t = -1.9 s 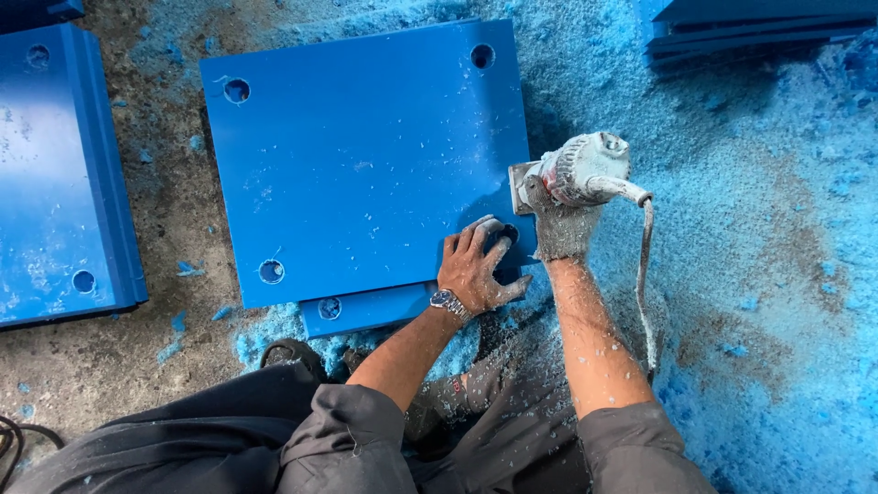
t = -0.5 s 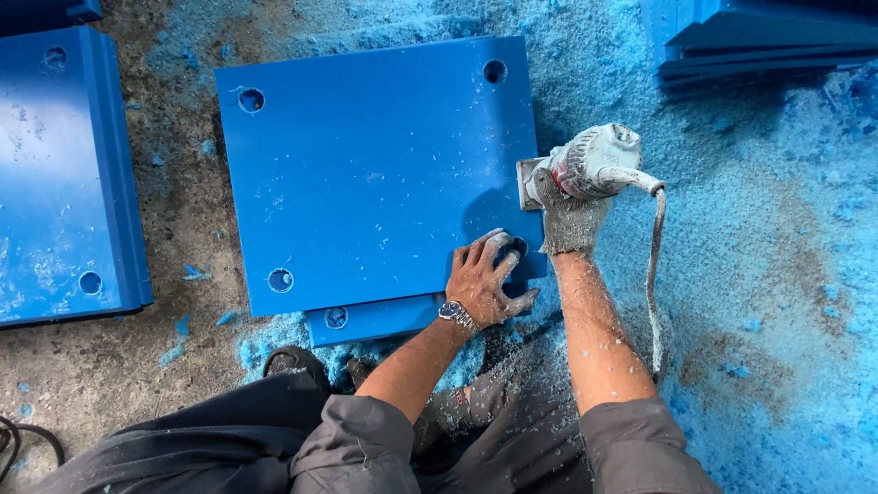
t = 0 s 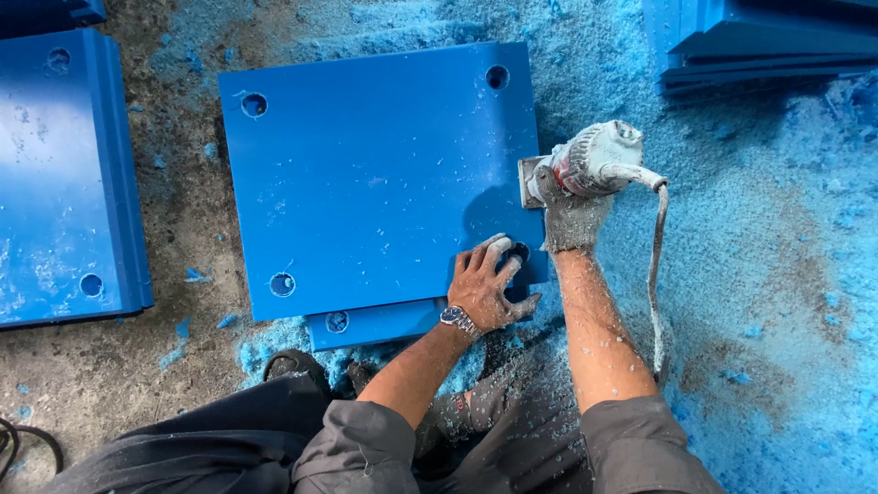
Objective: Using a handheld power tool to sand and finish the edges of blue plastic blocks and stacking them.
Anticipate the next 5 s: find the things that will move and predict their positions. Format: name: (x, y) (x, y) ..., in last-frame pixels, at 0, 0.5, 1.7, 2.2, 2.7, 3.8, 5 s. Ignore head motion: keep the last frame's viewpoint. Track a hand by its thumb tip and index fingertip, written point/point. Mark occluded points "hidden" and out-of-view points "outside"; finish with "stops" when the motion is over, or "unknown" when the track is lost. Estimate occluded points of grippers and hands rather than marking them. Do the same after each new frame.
dusty white corded trim router: (590, 162) (590, 152) (589, 133) (585, 125) (586, 115) (582, 99) (590, 228)
blue plastic plate with four corner holes: (387, 180) (387, 181) (387, 184) (384, 186) (386, 185) (386, 191) (394, 266)
left hand: (536, 303)/(517, 259) (536, 304)/(519, 261) (538, 307)/(519, 263) (537, 306)/(519, 265) (537, 308)/(518, 266) (540, 311)/(520, 268) (484, 232)/(476, 202)
right hand: (547, 176)/(586, 150) (554, 168)/(592, 142) (555, 149)/(592, 124) (541, 141)/(586, 115) (539, 132)/(591, 111) (536, 116)/(589, 93) (564, 237)/(593, 206)

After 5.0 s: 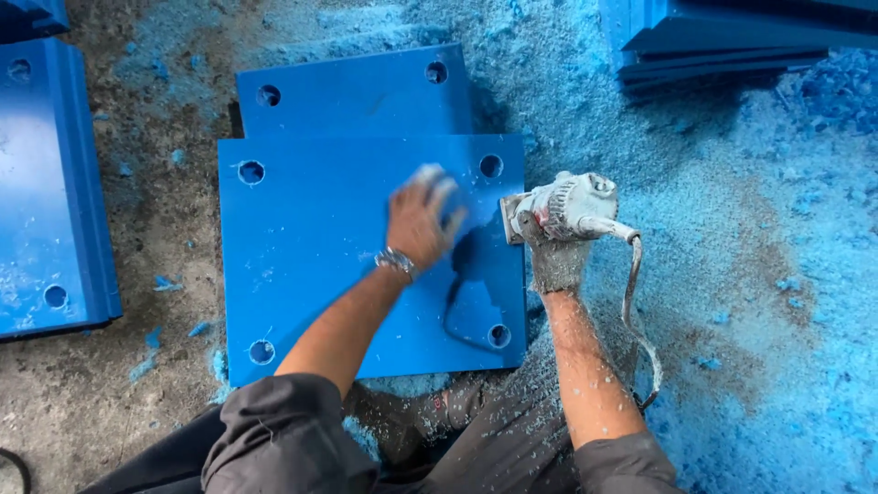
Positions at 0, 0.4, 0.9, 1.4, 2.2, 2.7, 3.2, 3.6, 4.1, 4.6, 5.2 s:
dusty white corded trim router: (565, 209) (570, 220) (576, 217) (585, 206) (586, 191) (588, 185) (589, 177) (590, 169) (590, 160) (591, 149) (592, 138)
left hand: (462, 217)/(453, 188) (455, 162)/(446, 137) (465, 163)/(458, 138) (473, 160)/(465, 134) stops
right hand: (539, 218)/(568, 186) (530, 231)/(566, 201) (532, 231)/(567, 204) (548, 218)/(577, 193) (541, 206)/(584, 179) (540, 199)/(590, 167) (539, 190)/(587, 161) (542, 184)/(590, 152) (542, 175)/(588, 146) (543, 165)/(585, 140) (551, 155)/(590, 131)

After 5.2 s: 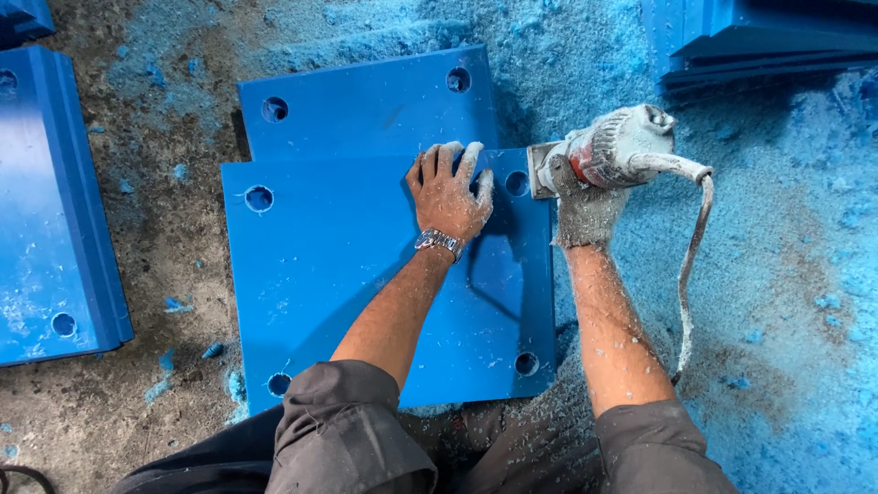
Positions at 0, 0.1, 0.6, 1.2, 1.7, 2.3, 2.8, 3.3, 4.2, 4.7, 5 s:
dusty white corded trim router: (608, 151) (608, 150) (610, 141) (610, 132) (609, 124) (607, 115) (606, 191) (607, 116) (706, 315) (599, 320) (572, 316)
blue plastic plate with four corner holes: (394, 277) (394, 277) (394, 279) (396, 279) (395, 279) (395, 280) (393, 284) (393, 282) (405, 208) (416, 178) (413, 179)
left hand: (485, 176)/(476, 147) (485, 176)/(476, 147) (487, 178)/(475, 148) (484, 180)/(475, 149) (485, 180)/(477, 148) (484, 181)/(477, 150) (485, 180)/(476, 152) (484, 188)/(481, 153) (523, 317)/(548, 258) (474, 319)/(512, 272) (493, 331)/(501, 276)
right hand: (565, 168)/(605, 143) (565, 166)/(605, 141) (562, 160)/(606, 134) (556, 150)/(603, 124) (554, 143)/(605, 120) (553, 134)/(595, 108) (555, 200)/(603, 172) (555, 139)/(584, 120) (671, 318)/(709, 285) (557, 329)/(595, 294) (599, 311)/(573, 299)

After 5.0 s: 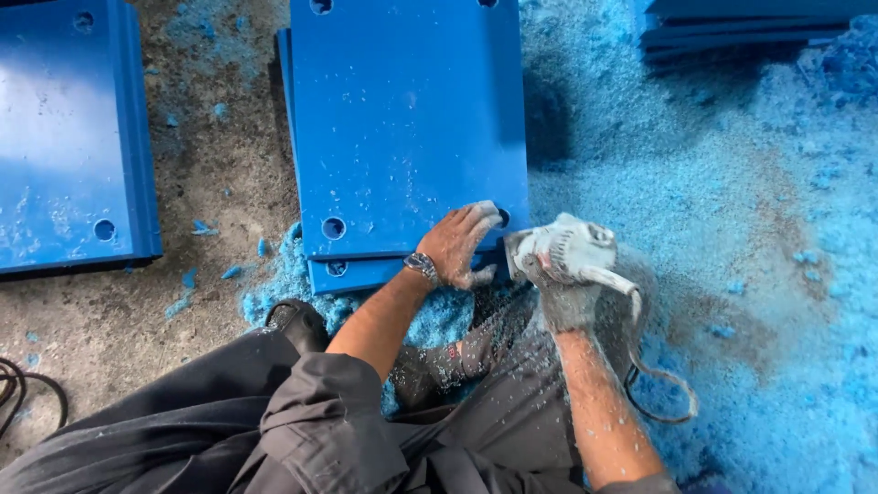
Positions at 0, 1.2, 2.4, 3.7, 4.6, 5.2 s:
dusty white corded trim router: (564, 251) (568, 258) (573, 252) (573, 237) (573, 221) (572, 211)
left hand: (488, 270)/(498, 217) (514, 284)/(519, 228) (504, 285)/(498, 225) (506, 285)/(503, 230) (500, 286)/(502, 226) (507, 282)/(503, 228)
right hand: (590, 246)/(566, 234) (561, 263)/(563, 237) (532, 268)/(550, 242) (552, 247)/(565, 224) (555, 229)/(567, 206) (539, 223)/(564, 199)

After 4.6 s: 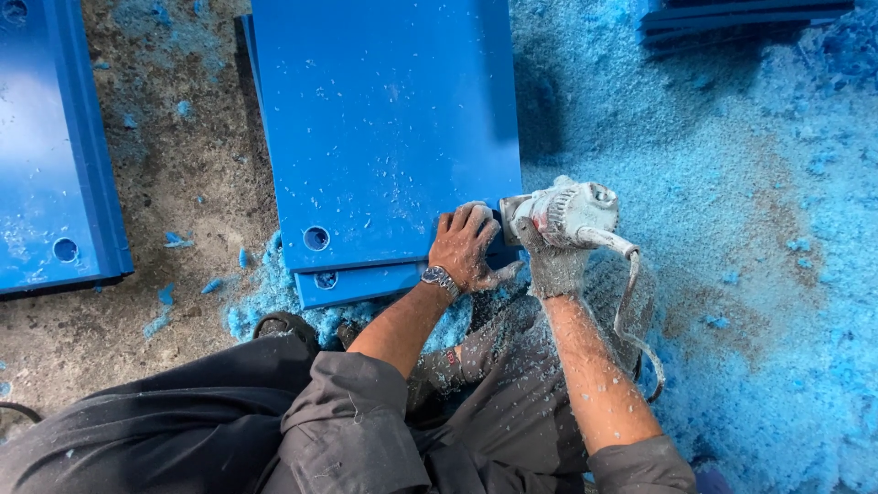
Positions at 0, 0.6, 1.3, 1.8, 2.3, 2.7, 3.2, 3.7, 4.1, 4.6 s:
dusty white corded trim router: (564, 215) (563, 205) (563, 195) (563, 188) (563, 183) (564, 177) (565, 169) (564, 163) (564, 158) (563, 148)
left hand: (492, 282)/(493, 222) (498, 278)/(493, 224) (504, 273)/(493, 222) (507, 272)/(494, 222) (512, 269)/(496, 224) stops
right hand: (547, 224)/(557, 201) (530, 218)/(555, 194) (543, 206)/(558, 185) (517, 202)/(553, 179) (518, 197)/(556, 171) (539, 192)/(566, 167) (531, 186)/(564, 159) (552, 175)/(565, 154) (525, 174)/(560, 145) (517, 165)/(556, 134)

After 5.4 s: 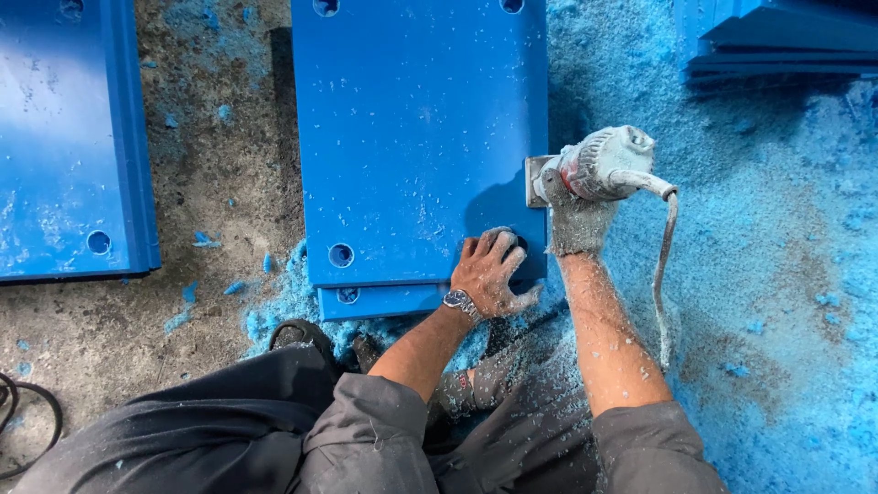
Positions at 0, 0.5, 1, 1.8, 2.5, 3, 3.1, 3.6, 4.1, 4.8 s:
dusty white corded trim router: (594, 166) (595, 156) (594, 149) (595, 134) (596, 120) (596, 111) (596, 111) (598, 101) (598, 95) (589, 214)
blue plastic plate with four corner holes: (421, 130) (421, 130) (418, 130) (416, 131) (414, 132) (416, 131) (415, 131) (416, 128) (417, 133) (427, 211)
left hand: (536, 296)/(520, 254) (537, 295)/(521, 255) (535, 294)/(520, 256) (537, 295)/(521, 257) (540, 296)/(521, 258) (540, 296)/(521, 257) (540, 295)/(521, 257) (540, 297)/(523, 259) (539, 298)/(523, 261) (511, 373)/(518, 334)
right hand: (546, 178)/(585, 153) (553, 171)/(590, 144) (544, 163)/(588, 135) (549, 150)/(588, 124) (556, 137)/(592, 110) (562, 130)/(597, 103) (553, 130)/(598, 100) (561, 121)/(601, 92) (550, 114)/(594, 86) (544, 221)/(581, 195)

